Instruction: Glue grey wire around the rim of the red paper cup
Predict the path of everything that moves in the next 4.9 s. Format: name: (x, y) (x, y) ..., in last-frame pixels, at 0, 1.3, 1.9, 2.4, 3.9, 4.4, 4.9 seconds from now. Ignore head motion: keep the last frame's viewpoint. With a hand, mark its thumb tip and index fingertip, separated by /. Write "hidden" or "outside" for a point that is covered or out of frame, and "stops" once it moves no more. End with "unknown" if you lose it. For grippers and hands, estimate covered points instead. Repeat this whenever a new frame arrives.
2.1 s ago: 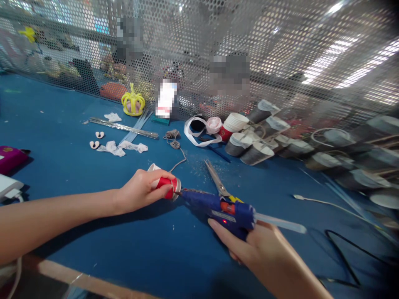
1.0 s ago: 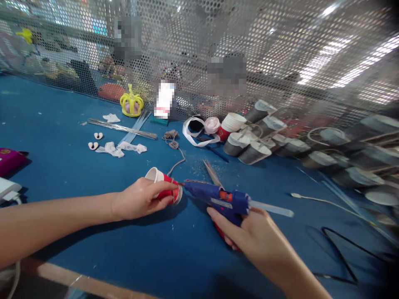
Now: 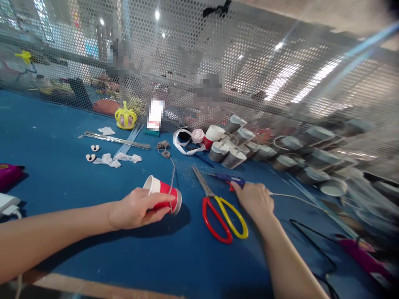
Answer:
red paper cup: (163, 194) (166, 209) (168, 208) (168, 208) (163, 188) (164, 198) (165, 205)
blue hot glue gun: (232, 181) (237, 188) stops
grey wire strand: (174, 166) (183, 175) (176, 174) (176, 173) (176, 167) (175, 167) (173, 169)
left hand: (167, 207)/(172, 200) (168, 208)/(174, 201) (171, 216)/(174, 213) (172, 218)/(174, 215) (164, 183)/(165, 165) (168, 196)/(174, 186) (170, 198)/(173, 198)
right hand: (230, 178)/(232, 191) (188, 177)/(187, 185) (178, 182)/(179, 193) (173, 188)/(176, 199) (175, 191)/(181, 198) (187, 175)/(172, 176) (183, 179)/(177, 183)

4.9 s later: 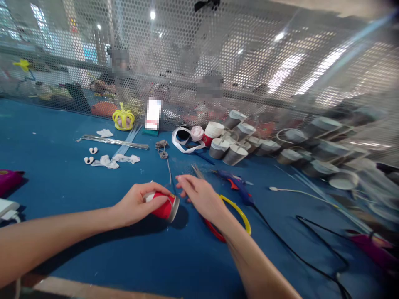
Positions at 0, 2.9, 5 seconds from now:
red paper cup: (162, 204) (156, 188) (156, 189)
left hand: (166, 197)/(171, 197) (159, 192)/(165, 187) (160, 195)/(166, 187)

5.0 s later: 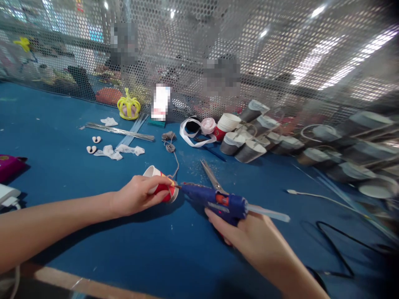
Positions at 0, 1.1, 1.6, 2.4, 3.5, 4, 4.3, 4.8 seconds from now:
red paper cup: (161, 184) (161, 184) (162, 185) (163, 188) (167, 203) (169, 208) stops
blue hot glue gun: hidden (214, 207) (214, 197) (251, 178) (254, 188) stops
grey wire strand: (177, 162) (177, 162) (177, 162) (177, 162) (182, 168) (177, 173) stops
left hand: (165, 192)/(172, 183) (165, 185)/(171, 183) (167, 193)/(171, 186) (168, 197)/(172, 190) (168, 202)/(176, 194) (171, 213)/(177, 207) (170, 218)/(176, 211) (170, 218)/(177, 214)

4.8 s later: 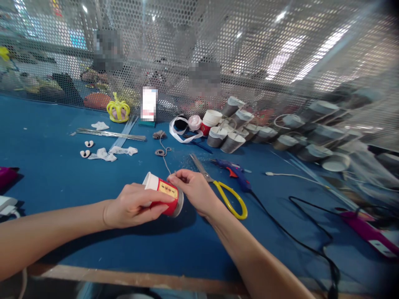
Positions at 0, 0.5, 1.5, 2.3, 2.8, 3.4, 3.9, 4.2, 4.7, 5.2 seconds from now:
red paper cup: (163, 195) (163, 195) (159, 179) (163, 184) (165, 191) (160, 187) (158, 180) stops
blue hot glue gun: (234, 171) (234, 171) (234, 171) (234, 171) (234, 171) (234, 171) (238, 152) (214, 168) (211, 177) (208, 186)
grey wire strand: (167, 166) (167, 166) (161, 160) stops
left hand: (165, 203)/(171, 200) (166, 203)/(171, 199) (162, 186)/(167, 179) (167, 186)/(171, 173) (165, 197)/(175, 187) (161, 184)/(166, 180) (162, 187)/(168, 182) (161, 189)/(166, 184) (160, 186)/(166, 176) (160, 185)/(167, 176)
right hand: (167, 176)/(173, 184) (166, 177)/(170, 184) (182, 167)/(182, 178) (180, 178)/(182, 185) (181, 175)/(166, 181) (247, 163)/(250, 170) (228, 163)/(230, 163) (201, 177)/(200, 180) unknown

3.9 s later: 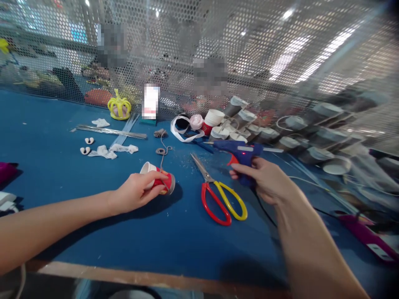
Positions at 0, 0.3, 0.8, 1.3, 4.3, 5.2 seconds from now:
blue hot glue gun: (240, 153) (216, 168) (213, 178) (209, 186) hidden (207, 185)
right hand: (229, 164)/(231, 163) (202, 178)/(200, 181) unknown

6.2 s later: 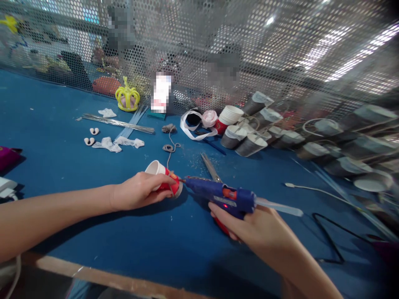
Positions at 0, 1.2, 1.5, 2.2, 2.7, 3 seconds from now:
blue hot glue gun: (224, 198) (221, 206) (225, 200) (215, 186) (269, 162) (256, 174)
right hand: (209, 202)/(222, 219) (210, 208)/(216, 221) (210, 205)/(221, 220) (203, 195)/(218, 216) (251, 166)/(255, 169) (245, 174)/(253, 184)

